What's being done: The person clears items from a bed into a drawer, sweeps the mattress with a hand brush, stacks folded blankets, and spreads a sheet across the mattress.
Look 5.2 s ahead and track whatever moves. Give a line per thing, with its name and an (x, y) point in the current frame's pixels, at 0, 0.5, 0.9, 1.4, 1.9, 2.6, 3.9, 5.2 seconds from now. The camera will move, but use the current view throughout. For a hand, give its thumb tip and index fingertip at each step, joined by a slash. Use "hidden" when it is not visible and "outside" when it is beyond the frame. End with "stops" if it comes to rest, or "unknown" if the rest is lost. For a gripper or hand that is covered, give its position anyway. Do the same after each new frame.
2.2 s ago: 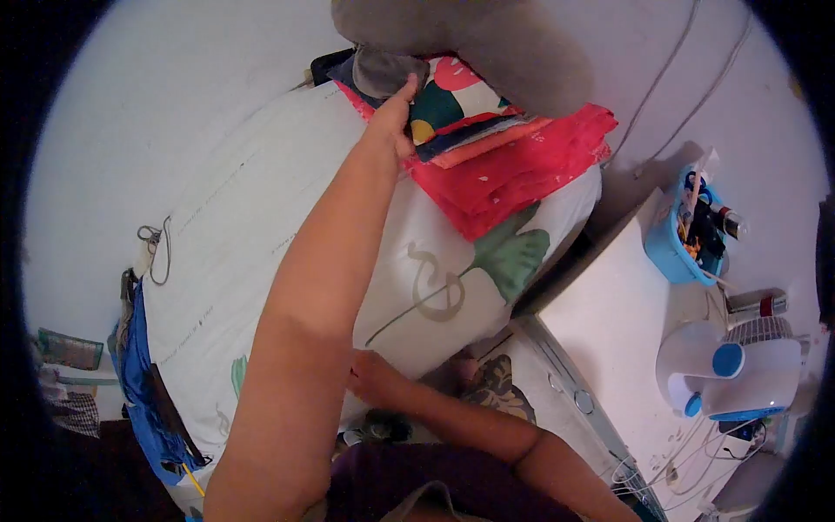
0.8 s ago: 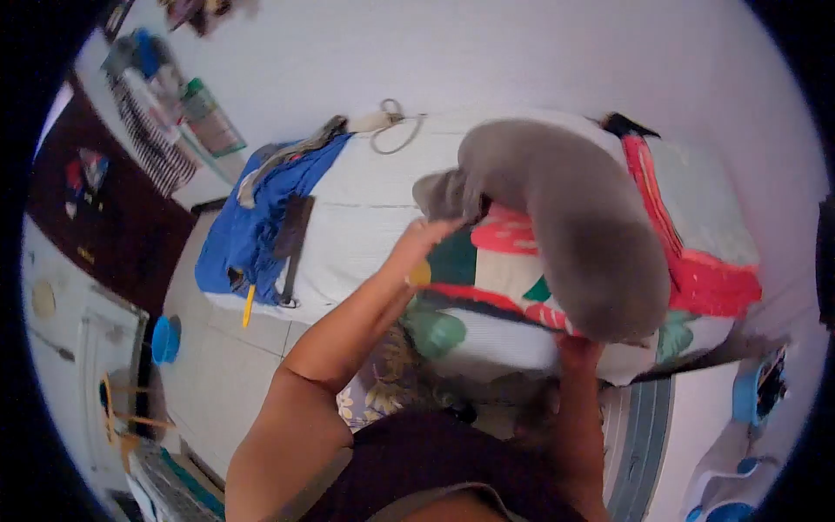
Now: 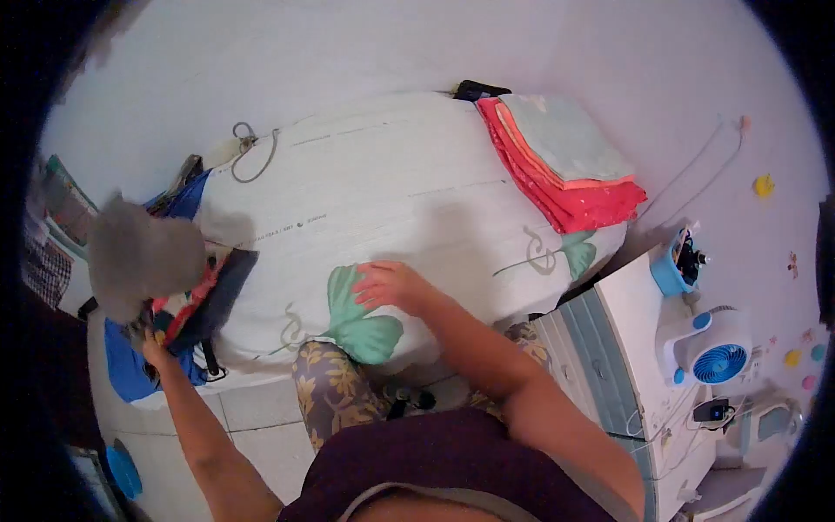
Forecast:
gray plush toy: (141, 254) (156, 231) (251, 182) stops
floral pillow with dark backing: (198, 300) (205, 303) (221, 265) stops
stack of folded red, orange and pale green blankets: (561, 157) (561, 157) (561, 157) (561, 157) (571, 165) (501, 220) (232, 286) (149, 256)
left hand: (150, 333)/(145, 327) (220, 257)/(192, 249) (526, 175)/(504, 189) (567, 175)/(562, 192) (565, 177)/(563, 182) (488, 195)/(481, 187) (121, 359)/(94, 331) (366, 218)/(351, 197)
right hand: (367, 269)/(358, 271) (475, 267)/(466, 264) (528, 255)/(517, 252) (549, 254)/(541, 250) (542, 250)/(537, 247) (542, 242)/(522, 241) (217, 232)/(224, 179) (447, 218)/(456, 198)

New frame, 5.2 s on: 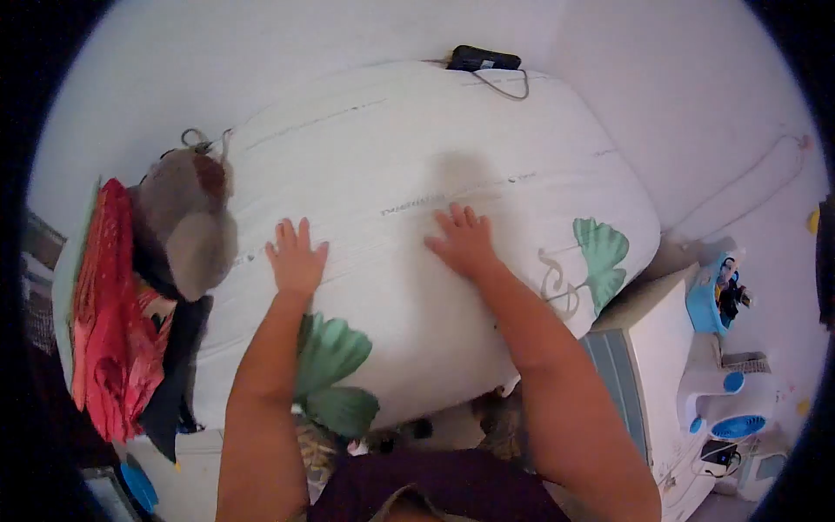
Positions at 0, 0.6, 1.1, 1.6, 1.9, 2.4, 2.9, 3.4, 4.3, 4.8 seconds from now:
white sheet with green leaf print: (398, 228) (426, 216) (422, 227) (454, 252) (449, 238) (434, 220) (523, 297) (433, 253) (423, 183) (374, 130)
left hand: (323, 248)/(302, 221) (317, 189)/(302, 172) (356, 198)/(343, 179) (457, 364)/(458, 323) (452, 410)/(467, 369) (452, 410)/(465, 369) (455, 410)/(467, 369) (439, 400)/(445, 363) (258, 99)/(269, 95) (302, 185)/(302, 148)
right hand: (431, 242)/(444, 211) (513, 184)/(532, 167) (576, 221)/(595, 211) (509, 314)/(525, 287) (573, 327)/(570, 323) (586, 316)/(574, 316) (627, 276)/(620, 285) (408, 405)/(400, 385) (522, 320)/(510, 308) (495, 315)/(486, 307)

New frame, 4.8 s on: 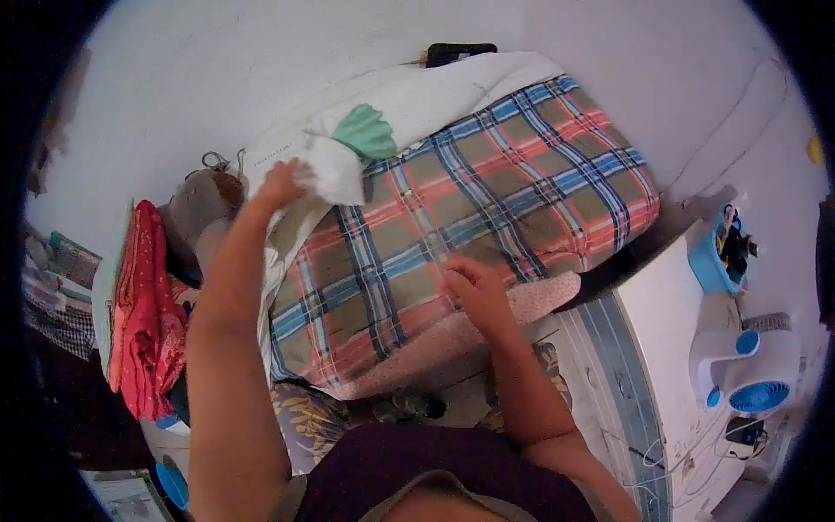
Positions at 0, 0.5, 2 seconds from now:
white sheet with green leaf print: (352, 137) (345, 133) (318, 125)
left hand: (298, 191)/(296, 161) (344, 158)/(312, 155) (351, 191)/(344, 167)
right hand: (448, 276)/(442, 270) (432, 269)/(433, 262) (408, 273)/(408, 260)

